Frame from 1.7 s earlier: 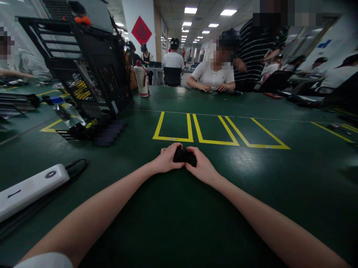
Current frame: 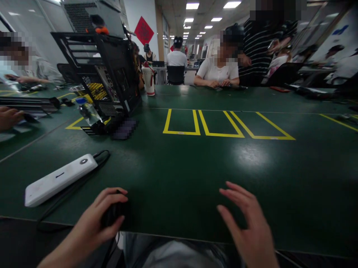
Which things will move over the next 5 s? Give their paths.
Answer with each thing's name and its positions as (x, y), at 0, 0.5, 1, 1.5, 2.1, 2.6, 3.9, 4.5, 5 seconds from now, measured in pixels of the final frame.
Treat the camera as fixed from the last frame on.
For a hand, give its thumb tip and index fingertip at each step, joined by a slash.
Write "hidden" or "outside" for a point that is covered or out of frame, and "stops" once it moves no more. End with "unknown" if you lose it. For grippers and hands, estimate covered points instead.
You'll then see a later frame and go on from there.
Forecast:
small black plastic device: (114, 212) (69, 202) (91, 186) (190, 141) (191, 142) stops
left hand: (121, 212)/(128, 199) (80, 200)/(84, 187) (101, 186)/(100, 176) (193, 148)/(192, 133) (193, 151)/(196, 135) stops
right hand: (222, 209)/(224, 193) (258, 199)/(257, 193) (248, 196)/(246, 191) (193, 141)/(192, 139) stops

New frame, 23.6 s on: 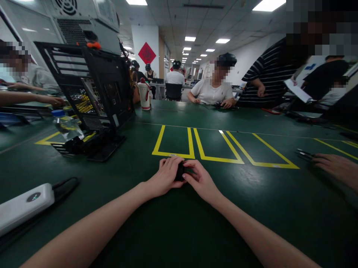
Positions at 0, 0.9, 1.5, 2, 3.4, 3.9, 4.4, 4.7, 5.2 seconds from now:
small black plastic device: (180, 170) (180, 172) (180, 172) (180, 172) (182, 174) (179, 168) (186, 162) (182, 207) outside
left hand: (184, 181)/(187, 162) (184, 182)/(186, 162) (185, 182)/(185, 163) (184, 182)/(185, 163) (182, 183)/(187, 164) (183, 174)/(181, 159) (189, 166)/(184, 148) (186, 225)/(187, 186) outside
right hand: (185, 175)/(183, 167) (185, 174)/(183, 169) (185, 175)/(185, 170) (184, 176)/(185, 169) (187, 181)/(185, 170) (185, 179)/(184, 167) (193, 170)/(194, 162) (194, 219)/(189, 205) unknown

